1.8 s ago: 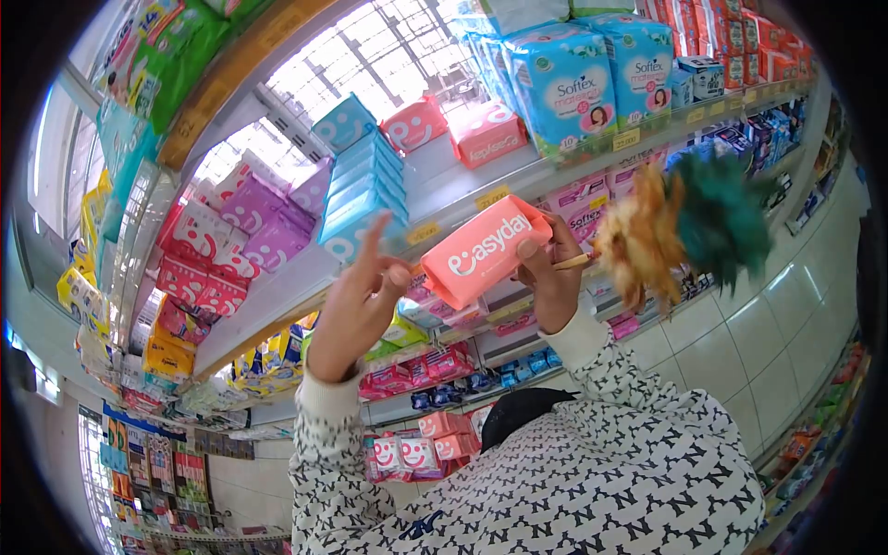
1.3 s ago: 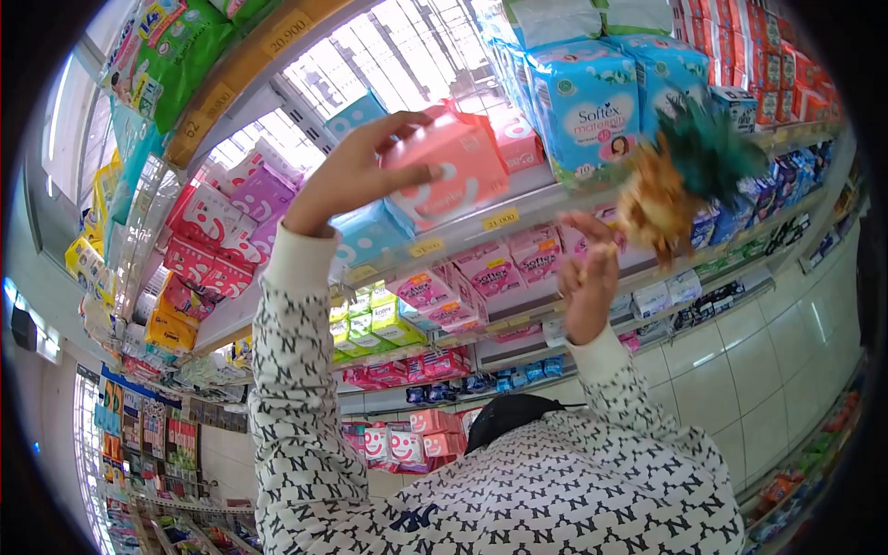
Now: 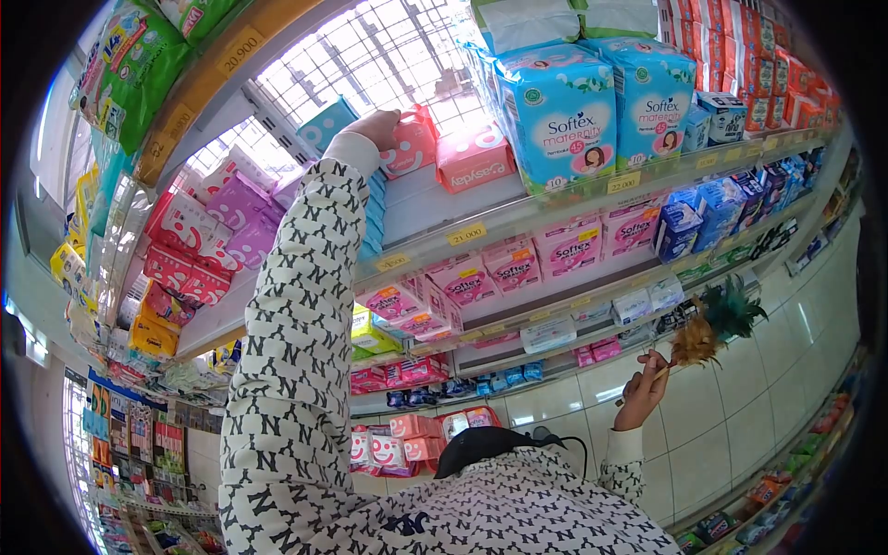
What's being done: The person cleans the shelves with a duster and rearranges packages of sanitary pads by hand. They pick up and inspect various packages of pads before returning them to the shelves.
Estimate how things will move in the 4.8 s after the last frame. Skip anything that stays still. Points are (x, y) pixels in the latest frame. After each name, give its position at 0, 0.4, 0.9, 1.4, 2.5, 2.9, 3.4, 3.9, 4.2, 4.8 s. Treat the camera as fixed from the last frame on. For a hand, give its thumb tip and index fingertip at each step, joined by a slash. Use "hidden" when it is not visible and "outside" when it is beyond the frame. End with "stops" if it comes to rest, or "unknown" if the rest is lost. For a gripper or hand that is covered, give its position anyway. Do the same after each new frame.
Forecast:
green and tan feather duster: (710, 327) (685, 329) (610, 410) (550, 458) (344, 425) (333, 436) (336, 441) (302, 445) (305, 439) (323, 436)
coral Easyday pad pack: (423, 448) (423, 448) (423, 448) (412, 446) (375, 467) (341, 453) (332, 466) (309, 481) (321, 482) (328, 465)
left hand: (396, 143)/(396, 126) (389, 147)/(391, 111) (349, 431)/(344, 423) (413, 445)/(392, 445) (335, 468)/(342, 455) (307, 461)/(320, 449) (309, 477)/(309, 461) (305, 504)/(280, 483) (318, 513)/(292, 490) (326, 488)/(293, 468)
right hand: (654, 361)/(651, 353) (647, 368)/(639, 362) (607, 460)/(613, 465) (558, 492)/(570, 490) (348, 462)/(357, 457) (350, 472)/(355, 464) (361, 468)/(367, 460) (327, 480)/(334, 474) (325, 466)/(332, 470) (351, 472)/(354, 463)

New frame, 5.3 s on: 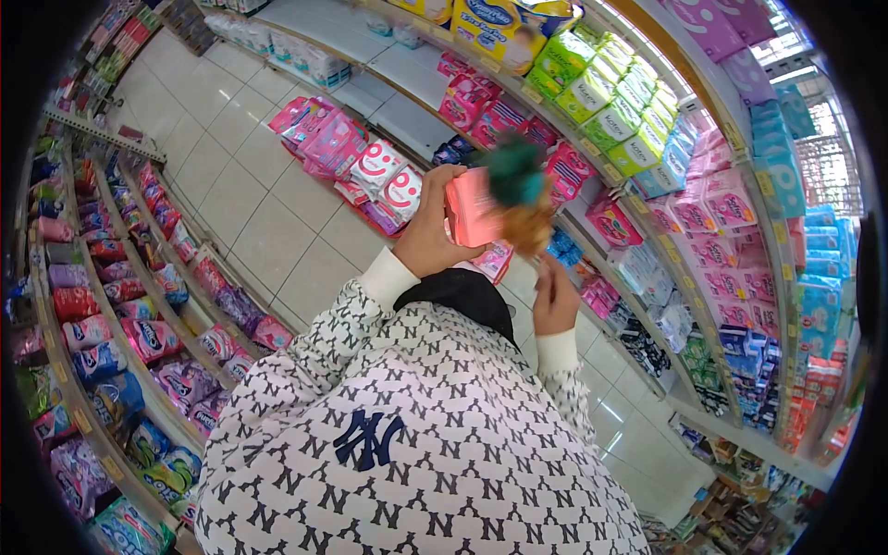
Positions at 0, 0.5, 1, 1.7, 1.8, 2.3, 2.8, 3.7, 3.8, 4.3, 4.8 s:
green and tan feather duster: (520, 201) (589, 185) (581, 193) (612, 237) (690, 239) (837, 331) (755, 367) (762, 371) (764, 372) (762, 368) (757, 384)
coral Easyday pad pack: (475, 208) (508, 232) (503, 212) (578, 275) (622, 269) (830, 291) (804, 187) stops
left hand: (489, 245)/(463, 170) (509, 256)/(486, 193) (494, 236)/(486, 193) (575, 240)/(570, 238) (602, 209)/(590, 224) (832, 306)/(841, 276) (809, 195)/(811, 169) (806, 193)/(808, 169) (801, 191)/(806, 171) (803, 198)/(817, 189) (811, 119)/(783, 103)
right hand: (541, 272)/(544, 255) (547, 248)/(550, 236) (586, 273)/(582, 263) (605, 323)/(639, 288) (649, 320)/(682, 299) (805, 343)/(806, 337) (733, 367)/(730, 365) (738, 367)/(735, 367) (739, 368)/(736, 368) (737, 364)/(733, 364) (738, 383)/(732, 371)

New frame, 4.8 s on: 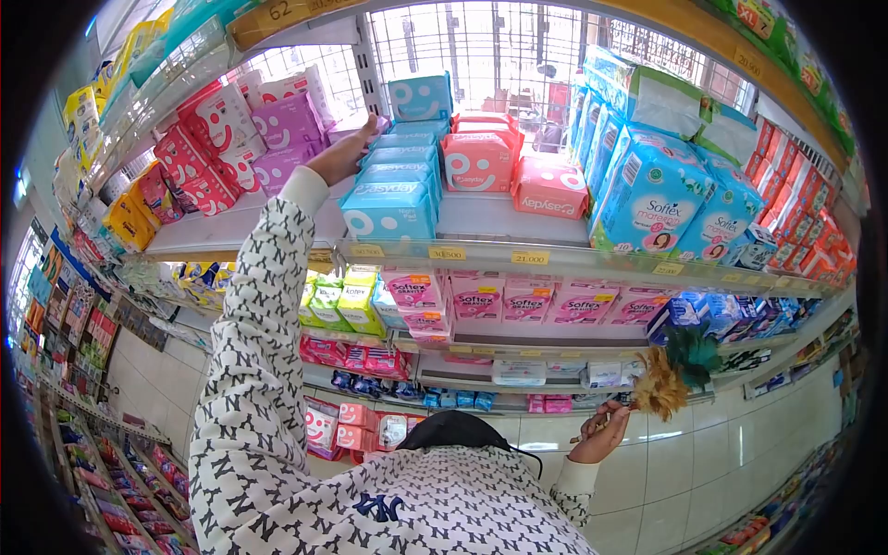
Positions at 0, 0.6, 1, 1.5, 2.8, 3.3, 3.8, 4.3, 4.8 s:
green and tan feather duster: (672, 376) (663, 356) (667, 362) (648, 368) (498, 506) (342, 399) (309, 383) (249, 444) (266, 405)
coral Easyday pad pack: (355, 438) (355, 438) (355, 438) hidden (362, 430) (347, 434) (286, 424) (266, 427) (240, 436)
left hand: (375, 115)/(383, 132) (380, 122)/(388, 133) (372, 120)/(386, 132) (355, 113)/(378, 122) (377, 429)/(349, 423) (347, 439)/(334, 431) (277, 433)/(277, 414) (250, 455)/(249, 429) (244, 459)/(221, 431)
right hand: (629, 410)/(610, 404) (623, 397)/(605, 394) (627, 404)/(607, 399) (613, 416)/(591, 408) (485, 537)/(496, 541) (336, 443)/(355, 417) (325, 426)/(335, 417) (287, 477)/(286, 465) (295, 444)/(302, 436)

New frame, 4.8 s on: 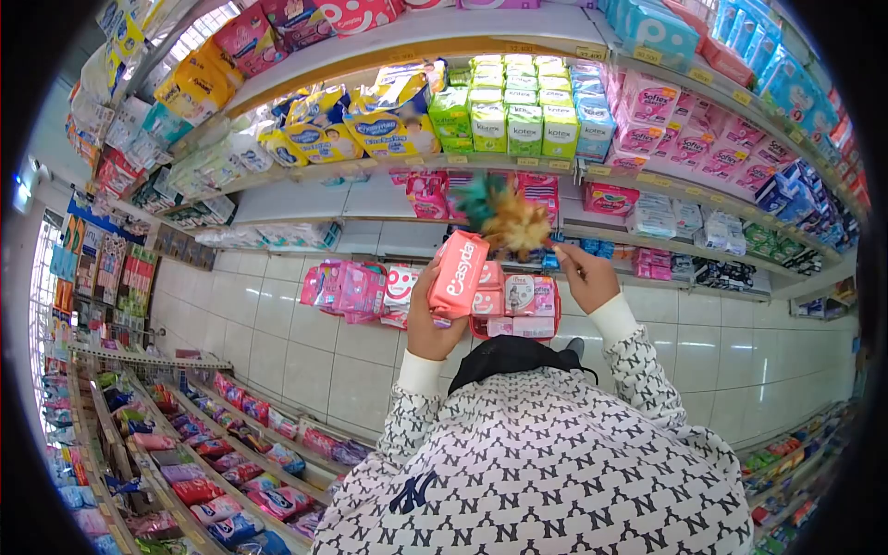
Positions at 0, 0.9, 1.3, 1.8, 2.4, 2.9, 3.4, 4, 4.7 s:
green and tan feather duster: (505, 218) (527, 205) (540, 212) (546, 198) (617, 200) (779, 154) (809, 131) (794, 93) (818, 169)
coral Easyday pad pack: (458, 273) (495, 275) (476, 269) (517, 273) (549, 237) (701, 185) (742, 160) (754, 160) (706, 31)
left hand: (464, 309)/(437, 267) (508, 310)/(459, 263) (494, 296)/(443, 260) (532, 306)/(487, 248) (554, 257)/(537, 224) (731, 211)/(741, 185) (787, 150)/(784, 126) (788, 158)/(790, 130) (708, 33)/outside
right hand: (561, 258)/(559, 250) (531, 271)/(538, 251) (569, 268)/(563, 265) (552, 262)/(548, 262) (645, 249)/(640, 250) (752, 190)/(741, 180) (808, 184)/(784, 158) (800, 164)/(800, 124) (797, 186)/(789, 177)

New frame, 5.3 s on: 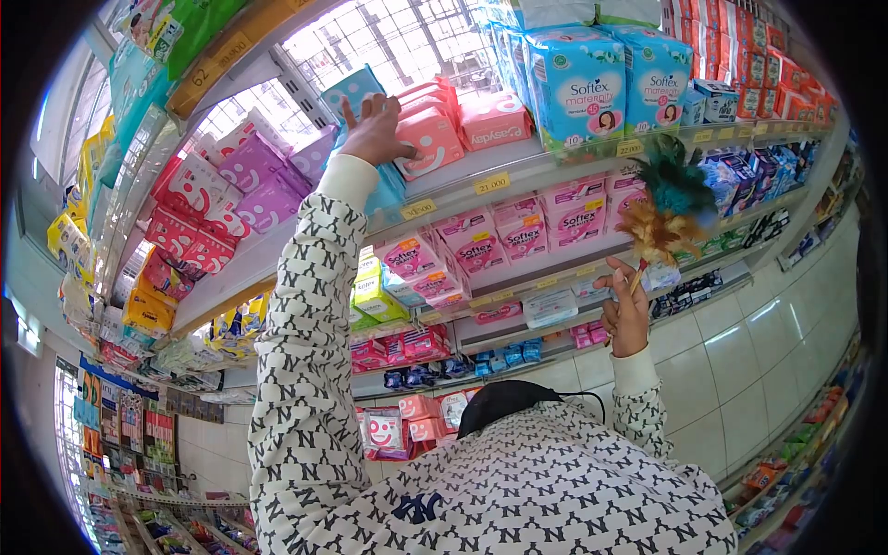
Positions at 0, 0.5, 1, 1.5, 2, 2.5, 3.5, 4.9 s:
green and tan feather duster: (665, 212) (663, 222) (656, 242) (646, 380) (585, 480) (457, 403) (351, 431) (350, 384)
coral Easyday pad pack: (419, 407) (419, 407) (419, 407) (419, 407) (415, 397) (409, 407) (357, 452) (321, 444)
left hand: (416, 152)/(398, 108) (415, 152)/(422, 107) (417, 142)/(408, 99) (380, 348)/(378, 345) (432, 398)/(401, 397) (420, 406)/(395, 407) (343, 454)/(350, 434) (319, 453)/(315, 438)
right hand: (620, 272)/(612, 262) (618, 284)/(609, 273) (623, 302)/(609, 296) (634, 424)/(642, 411) (585, 509)/(591, 514) (451, 439)/(464, 431) (387, 451)/(392, 445) (375, 427)/(381, 423)

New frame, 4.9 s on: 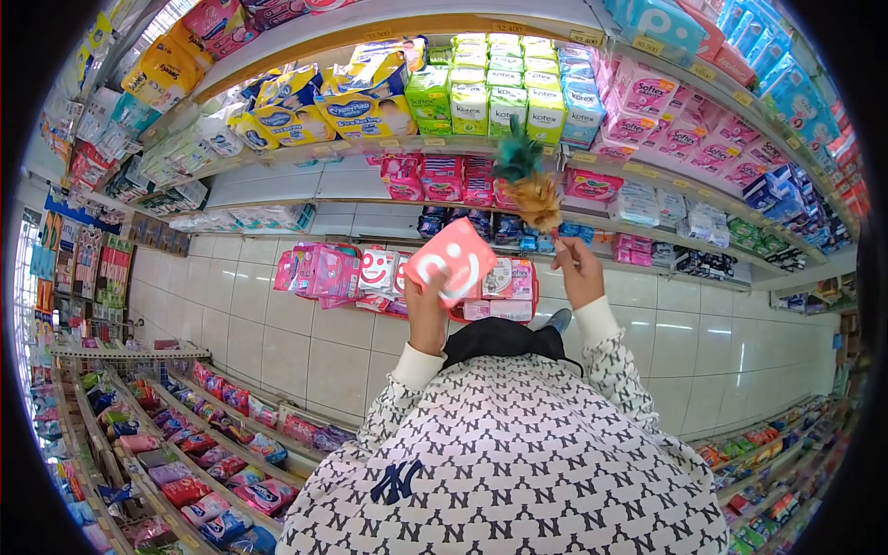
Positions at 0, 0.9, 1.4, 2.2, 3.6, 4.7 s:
green and tan feather duster: (531, 185) (511, 200) (446, 290) (530, 241) (768, 204) (670, 294)
coral Easyday pad pack: (451, 261) (487, 273) (479, 266) (552, 240) (730, 56) (718, 58)
left hand: (447, 274)/(429, 254) (468, 280)/(464, 256) (439, 275)/(462, 246) (541, 250)/(541, 233) (722, 51)/(752, 50) (576, 124)/(573, 118)
right hand: (554, 248)/(553, 247) (527, 278)/(525, 266) (520, 318)/(515, 305) (563, 278)/(590, 236) (746, 223)/(740, 220) (662, 317)/(661, 321)

